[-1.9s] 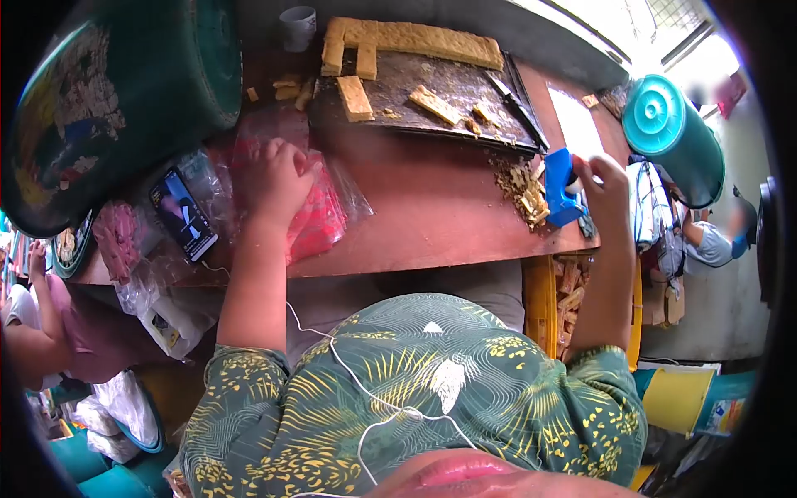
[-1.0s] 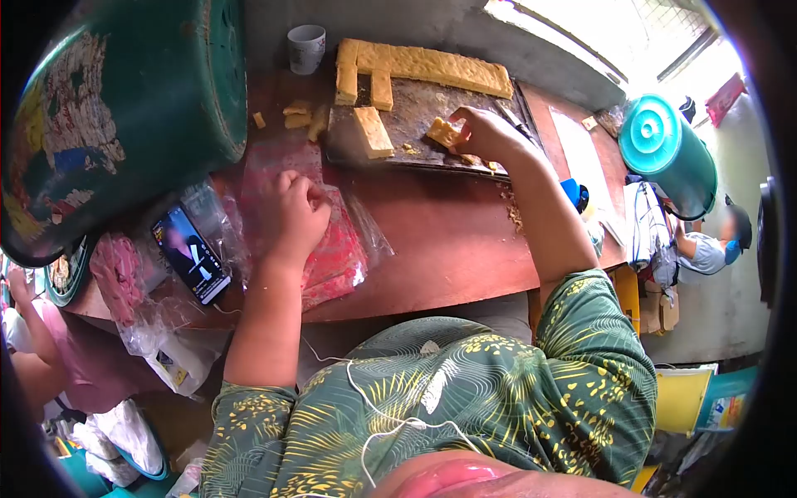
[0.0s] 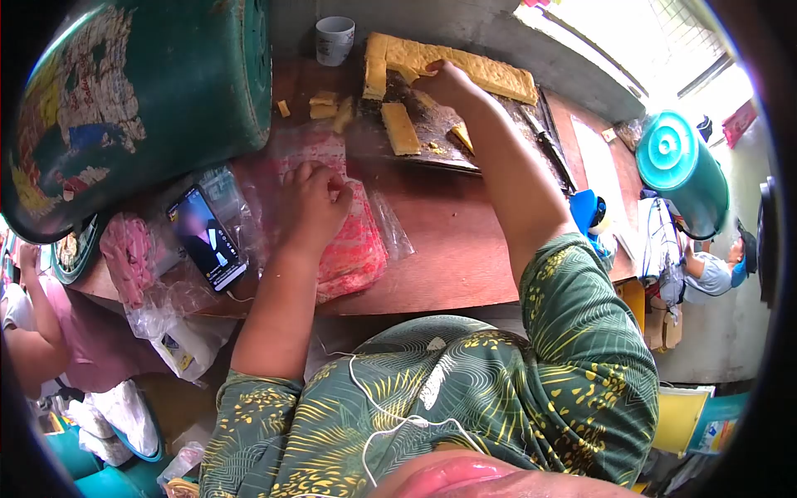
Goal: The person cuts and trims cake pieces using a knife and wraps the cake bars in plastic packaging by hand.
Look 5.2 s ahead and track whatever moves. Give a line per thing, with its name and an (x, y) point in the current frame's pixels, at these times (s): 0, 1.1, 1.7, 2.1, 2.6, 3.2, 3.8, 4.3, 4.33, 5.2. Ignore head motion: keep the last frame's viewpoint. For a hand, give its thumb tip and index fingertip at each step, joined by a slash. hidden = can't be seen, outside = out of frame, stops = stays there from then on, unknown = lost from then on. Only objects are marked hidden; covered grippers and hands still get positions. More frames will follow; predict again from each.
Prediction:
yellow cake slice: (462, 138) (470, 138) (550, 195) (548, 236) (544, 239) (534, 235) (478, 263) (474, 262) (475, 261) (468, 259)
yellow cake slice: (417, 73) (476, 133) (543, 189) (552, 233) (549, 236) (543, 234) (479, 254) (477, 252) (478, 251) (488, 243)
clear plastic wrapper with red print: hidden hidden hidden hidden (318, 198) (477, 244) (463, 242) (465, 245) stops
left hand: (342, 186)/(334, 185) (353, 190)/(338, 185) (353, 206)/(331, 197) (331, 212)/(317, 213) (325, 200)/(312, 195) (487, 297)/(489, 255) (451, 292)/(440, 237) (453, 283)/(444, 246) (452, 281)/(445, 249) (451, 243)/(447, 238)
right hand: (407, 88)/(429, 76) (474, 154)/(490, 134) (555, 202)/(544, 186) (545, 245)/(554, 237) (538, 250)/(551, 241) (531, 249)/(546, 237) (482, 273)/(492, 245) (480, 270)/(490, 245) (480, 268)/(491, 244) (485, 261)/(497, 239)

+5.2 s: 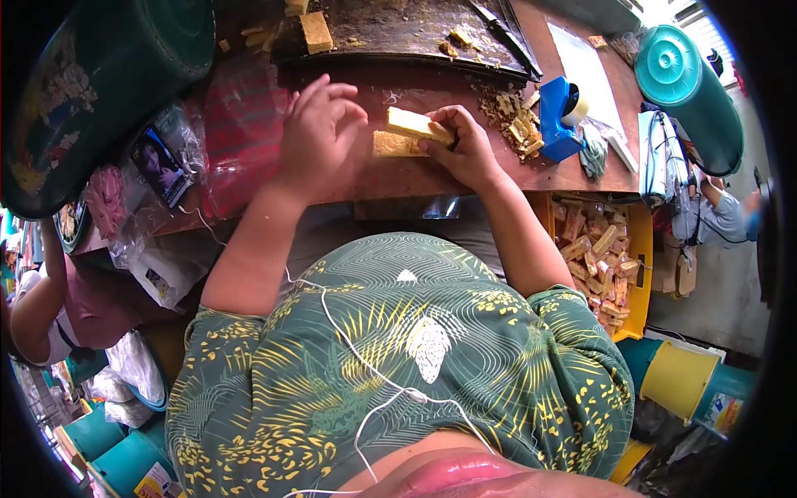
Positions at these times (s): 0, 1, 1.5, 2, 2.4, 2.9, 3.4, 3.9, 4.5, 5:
yellow cake slice: (400, 144) (406, 149) (407, 150) (406, 149) (406, 149) (408, 147) (409, 151) (411, 150) (410, 154) (424, 127)
yellow cake slice: (418, 124) (407, 137) (407, 140) (406, 139) (406, 139) (408, 140) (408, 144) (411, 142) (410, 147) (426, 124)
clear plastic wrapper with red print: (401, 132) (401, 132) (401, 132) (403, 128) (413, 130) (419, 140) (412, 146) (416, 145) (414, 150) (426, 127)
left hand: (361, 121)/(353, 116) (355, 170)/(350, 134) (355, 169)/(349, 135) (374, 90)/(369, 80) (396, 100)/(392, 93) (404, 135)/(423, 92) (375, 129)/(376, 124) (372, 143)/(364, 136) (367, 163)/(370, 158) (403, 125)/(398, 113)
right hand: (419, 145)/(431, 121) (414, 156)/(416, 126) (414, 160)/(416, 130) (417, 191)/(419, 153) (430, 194)/(431, 187) (426, 144)/(430, 137) (453, 136)/(450, 135) (445, 152)/(453, 144) (453, 171)/(447, 165) (429, 182)/(455, 137)

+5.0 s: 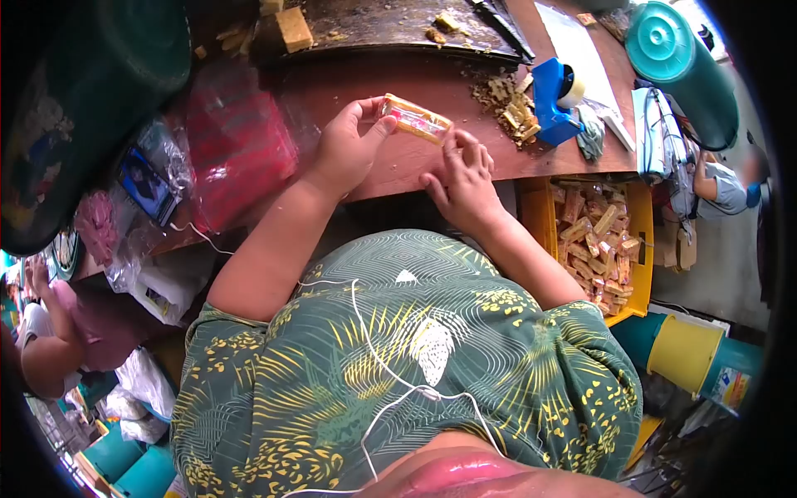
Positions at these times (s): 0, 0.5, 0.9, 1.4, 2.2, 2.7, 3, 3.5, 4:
yellow cake slice: (416, 121) (415, 144) (421, 149) (420, 151) (427, 159) (438, 162) stops
yellow cake slice: (417, 117) (416, 142) (421, 148) (421, 149) (427, 158) (439, 161) stops
clear plastic wrapper with red print: (417, 120) (414, 143) (419, 150) (419, 151) (427, 159) (440, 162) stops
left hand: (394, 120)/(387, 107) (423, 181)/(413, 114) (426, 182)/(417, 118) (427, 180)/(417, 118) (401, 165)/(413, 130) (410, 171)/(411, 148) (415, 176)/(413, 151) stops
right hand: (425, 177)/(449, 128) (423, 171)/(424, 158) (581, 113)/(573, 119) (571, 139)/(573, 151) (521, 109)/(535, 90) (572, 115)/(574, 122) (577, 134)/(578, 143) (574, 136)/(573, 148) (571, 135)/(565, 148)

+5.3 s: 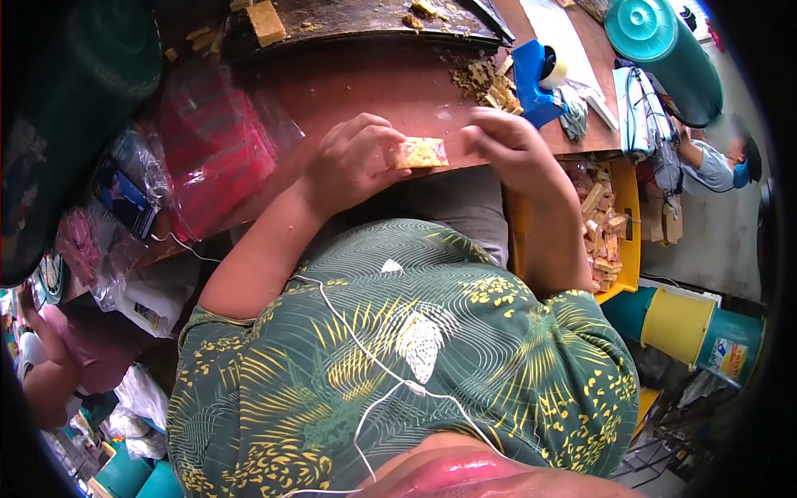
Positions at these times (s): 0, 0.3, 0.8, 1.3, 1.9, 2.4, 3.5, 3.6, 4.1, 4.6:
yellow cake slice: (418, 153) (403, 151) (410, 152) (578, 232) hidden hidden hidden hidden hidden hidden
yellow cake slice: (418, 152) (403, 149) (411, 150) (578, 232) hidden hidden hidden hidden hidden hidden
thick yellow cake bar: (265, 22) (265, 22) (265, 22) (265, 22) (265, 22) (267, 13) (444, 60) stops
clear plastic wrapper with red print: (421, 152) (403, 150) (411, 151) (578, 232) hidden hidden hidden hidden hidden hidden
clear plastic wrapper with red print: hidden hidden hidden hidden hidden (214, 125) (387, 94) (385, 94) (374, 97) (375, 94)
left hand: (404, 169)/(398, 141) (401, 171)/(394, 139) (401, 166)/(384, 156) (395, 136)/(394, 137) (250, 106)/(230, 100) (232, 110)/(216, 118) (418, 124)/(444, 56) (408, 126)/(436, 66) (393, 113)/(400, 57) (410, 108)/(409, 52)
right hand: (459, 135)/(467, 149) (399, 154)/(436, 152) (421, 182)/(430, 160) (595, 188)/(595, 179) (414, 107)/(410, 77) (257, 31)/outside (455, 74)/(438, 50) (454, 74)/(442, 51) (458, 75)/(450, 53) (461, 73)/(451, 53)

